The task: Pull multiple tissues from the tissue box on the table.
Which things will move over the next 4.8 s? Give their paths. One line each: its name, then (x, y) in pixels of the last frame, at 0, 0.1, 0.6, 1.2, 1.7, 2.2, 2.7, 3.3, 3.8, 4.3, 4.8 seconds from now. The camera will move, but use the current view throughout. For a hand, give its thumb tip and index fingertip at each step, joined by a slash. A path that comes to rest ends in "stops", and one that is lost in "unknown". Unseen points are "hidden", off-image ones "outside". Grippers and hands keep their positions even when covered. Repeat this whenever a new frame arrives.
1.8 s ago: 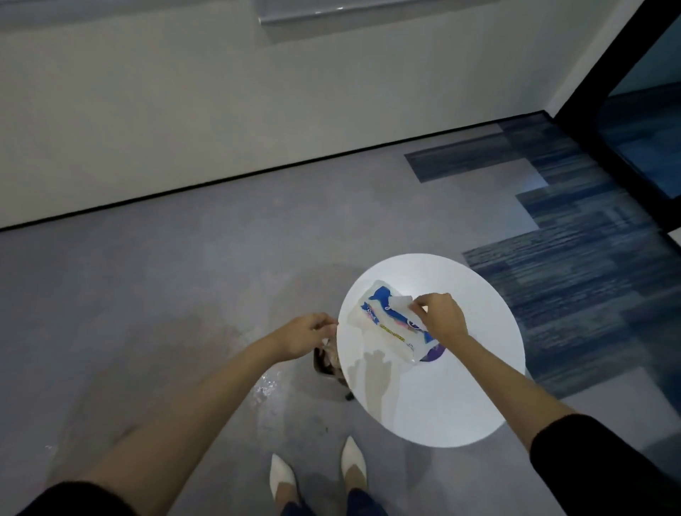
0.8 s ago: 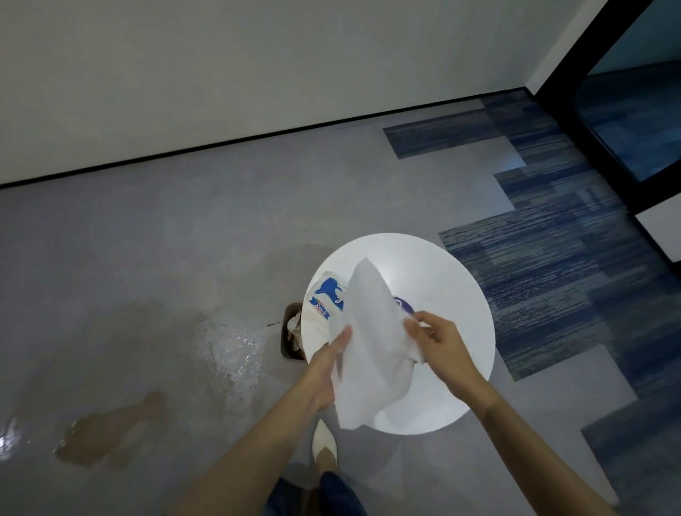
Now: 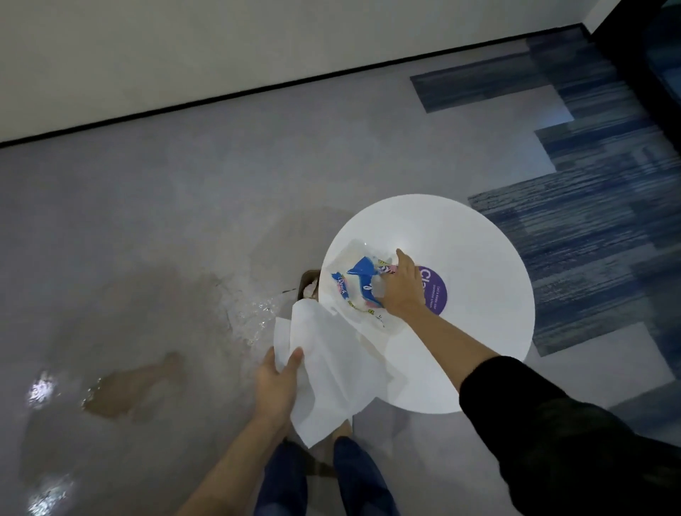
blue and white plastic tissue pack: (364, 284) (363, 289) (364, 284) (383, 280) (384, 292) (395, 271) (405, 282) (428, 261) (406, 276) (398, 284) (399, 283)
white paper tissue: (330, 367) (333, 364) (333, 362) (348, 342) (343, 247) (342, 264) (329, 284) (335, 299) (297, 330) (292, 331) (290, 325)
white paper tissue: hidden hidden hidden hidden hidden (407, 265) (474, 242) (389, 312) (346, 358) (329, 369) (329, 362)
left hand: (299, 345)/(294, 340) (302, 343)/(297, 339) (299, 338)/(285, 328) (320, 329)/(341, 304) (416, 318)/(364, 262) (390, 298)/(369, 278) (356, 305)/(364, 299) (321, 281)/(356, 303) (322, 349)/(315, 349) (316, 346)/(309, 345) (312, 337)/(298, 327)
right hand: (377, 290)/(387, 268) (379, 286)/(392, 261) (377, 291)/(383, 279) (404, 288)/(409, 283) (396, 278)/(398, 279) (420, 274)/(417, 279) (523, 223)/(517, 233) (434, 298)/(431, 310) (407, 297)/(407, 286) (399, 311)/(398, 300) (395, 302)/(391, 298)

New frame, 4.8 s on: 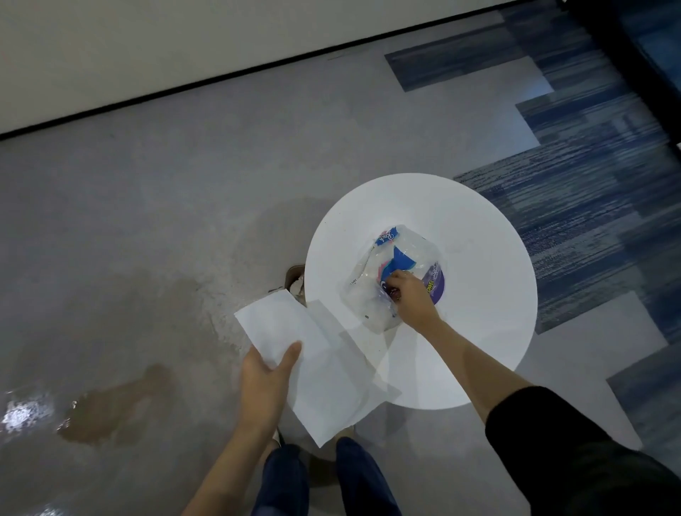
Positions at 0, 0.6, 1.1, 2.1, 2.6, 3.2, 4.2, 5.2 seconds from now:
blue and white plastic tissue pack: (392, 271) (406, 277) (414, 290) (424, 293) (417, 294) (400, 287) (417, 267) (410, 263)
white paper tissue: (272, 330) (346, 243) (306, 299) (311, 298) (307, 302) (304, 304) hidden (308, 285)
white paper tissue: (321, 367) (360, 226) (325, 283) (325, 297) (320, 297) (318, 305) hidden (321, 285)
white paper tissue: hidden hidden (433, 269) (439, 247) (445, 243) (454, 250) (495, 228) (520, 237)
left hand: (299, 341)/(283, 330) (420, 303)/(398, 272) (393, 301)/(372, 279) (388, 283)/(377, 280) (381, 286)/(371, 279) (359, 293)/(366, 287) (409, 269)/(393, 268) (373, 267)/(371, 264)
right hand: (390, 292)/(385, 288) (412, 278)/(408, 274) (444, 270)/(446, 273) (451, 215)/(455, 219) (450, 254)/(467, 207) (482, 213)/(488, 195) (532, 181)/(548, 160) (588, 193)/(603, 180)

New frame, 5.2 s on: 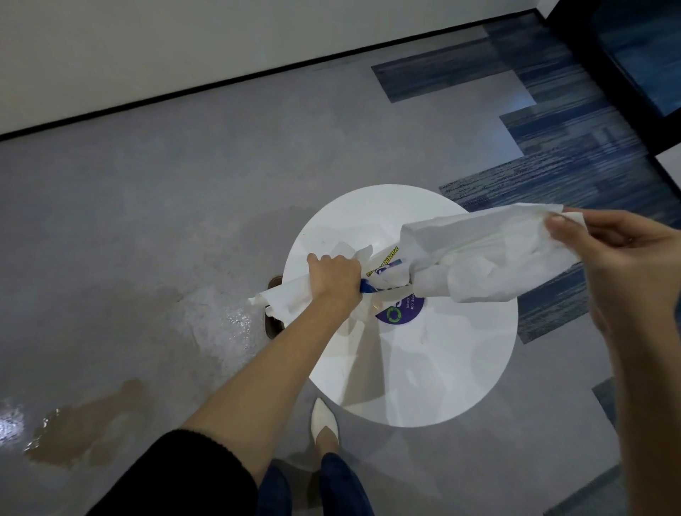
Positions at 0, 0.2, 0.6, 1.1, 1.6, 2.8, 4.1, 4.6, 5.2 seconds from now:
blue and white plastic tissue pack: (385, 277) (373, 283) (371, 279) (365, 293) (366, 287) (367, 300) (390, 275) (383, 268) (387, 267)
white paper tissue: (282, 300) (271, 305) (268, 311) (263, 317) (262, 315) (343, 196) (269, 142) (159, 267) (148, 307)
white paper tissue: (295, 300) (284, 305) (280, 311) (275, 317) (274, 315) (394, 196) (301, 239) (222, 356) (213, 387)
white paper tissue: (490, 253) (456, 229) (424, 205) (418, 231) (429, 229) (411, 249) (354, 189) (244, 271) (225, 306)
crumpled white paper tissue: hidden hidden hidden hidden hidden (446, 295) (429, 258) (449, 252) (412, 266)
left hand: (350, 281)/(347, 278) (336, 288)/(333, 287) (344, 289)/(330, 288) (324, 298)/(322, 292) (328, 297)/(323, 292) (372, 222)/(364, 227) (299, 171)/(299, 178) (195, 277)/(201, 293) (183, 313)/(191, 327)
right hand: (554, 210)/(570, 197) (591, 192)/(596, 187) (493, 239)/(521, 187) (506, 241)/(501, 240) (540, 249)/(547, 257) (471, 296)/(459, 280) (388, 297)/(392, 277) (427, 266)/(444, 247) (369, 286)/(376, 274)

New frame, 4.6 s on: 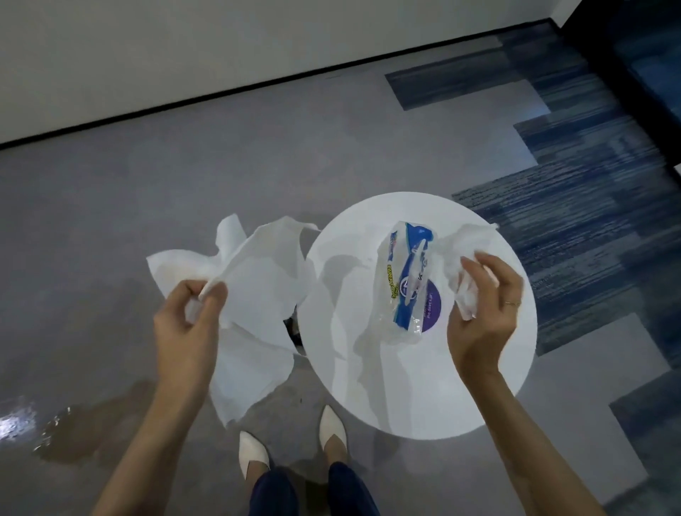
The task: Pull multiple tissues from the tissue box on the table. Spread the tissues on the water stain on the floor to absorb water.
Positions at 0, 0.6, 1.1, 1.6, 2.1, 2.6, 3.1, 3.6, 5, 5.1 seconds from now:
blue and white plastic tissue pack: (406, 277) (405, 275) (423, 279) (423, 279) (423, 279) hidden hidden hidden hidden hidden
white paper tissue: (186, 271) (172, 310) (118, 361) (91, 474) outside outside outside outside (76, 483) (82, 479)
white paper tissue: (245, 362) (199, 406) (80, 482) outside outside outside outside outside (28, 506) (42, 496)
white paper tissue: (268, 277) (226, 319) (149, 364) (98, 401) (18, 455) (47, 473) (67, 463) (124, 409) (91, 433) (91, 433)
crumpled white paper tissue: (466, 261) (426, 274) (409, 267) (409, 267) (409, 267) (409, 267) hidden hidden hidden hidden
left hand: (220, 282)/(225, 298) (206, 318)/(213, 332) (146, 362)/(160, 366) (85, 428)/(89, 438) (10, 484)/(27, 481) outside outside outside (36, 504)/(31, 491) (40, 506)/(31, 497)
right hand: (452, 276)/(470, 257) (387, 294)/(393, 282) (299, 289)/(313, 262) (175, 359)/(185, 342) (125, 381)/(135, 387) (101, 411)/(104, 414) (106, 408)/(108, 412) (129, 374)/(121, 364) (80, 443)/(86, 448) (87, 442)/(94, 439)

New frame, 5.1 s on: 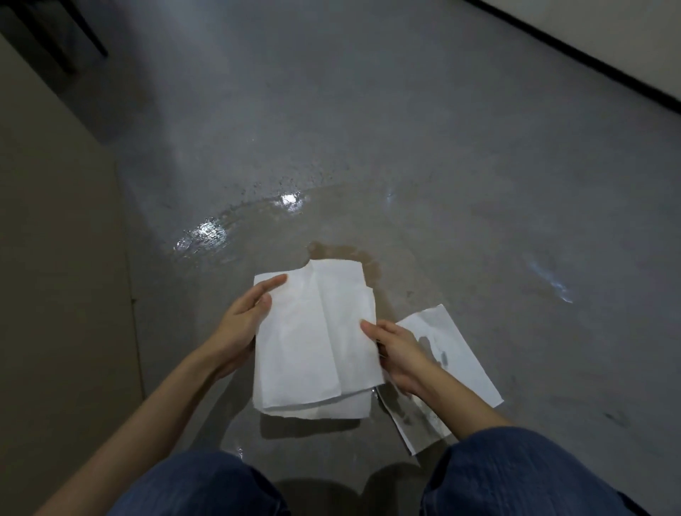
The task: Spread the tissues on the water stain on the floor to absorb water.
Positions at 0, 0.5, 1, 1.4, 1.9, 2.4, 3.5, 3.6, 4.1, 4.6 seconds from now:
white paper tissue: (309, 346) (331, 404) (321, 403) (218, 341) (197, 349) (247, 314) (340, 260) stops
white paper tissue: (319, 332) (320, 343) (306, 338) (309, 329) (326, 335) (341, 338) stops
left hand: (273, 296)/(288, 278) (276, 334)/(279, 316) (257, 327)/(268, 317) (178, 331)/(180, 343) (157, 324)/(165, 342) (189, 314)/(206, 330) (315, 301)/(304, 288) (318, 297)/(306, 275) (326, 320)/(319, 292) (342, 326)/(331, 297)
right hand: (360, 322)/(358, 328) (380, 313)/(381, 313) (359, 328)/(364, 338) (358, 325)/(362, 334) (340, 341)/(346, 304) (318, 322)/(304, 342) (376, 279)/(391, 259) (373, 270)/(385, 245) (366, 303)/(367, 275) (369, 313)/(370, 285)

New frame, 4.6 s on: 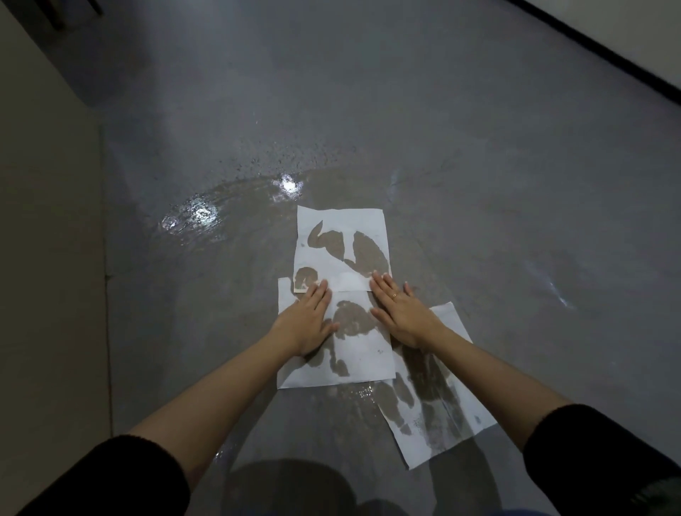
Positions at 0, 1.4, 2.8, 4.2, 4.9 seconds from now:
white paper tissue: (434, 388) (436, 356) (428, 343) (417, 368) (417, 368)
left hand: (338, 320)/(328, 287) (381, 382)/(379, 340) (359, 354)/(358, 314) (328, 282)/(319, 254) (331, 299)/(318, 270)
right hand: (371, 308)/(372, 277) (380, 332)/(387, 299) (378, 376)/(392, 334) (339, 293)/(335, 267) (321, 269)/(314, 252)

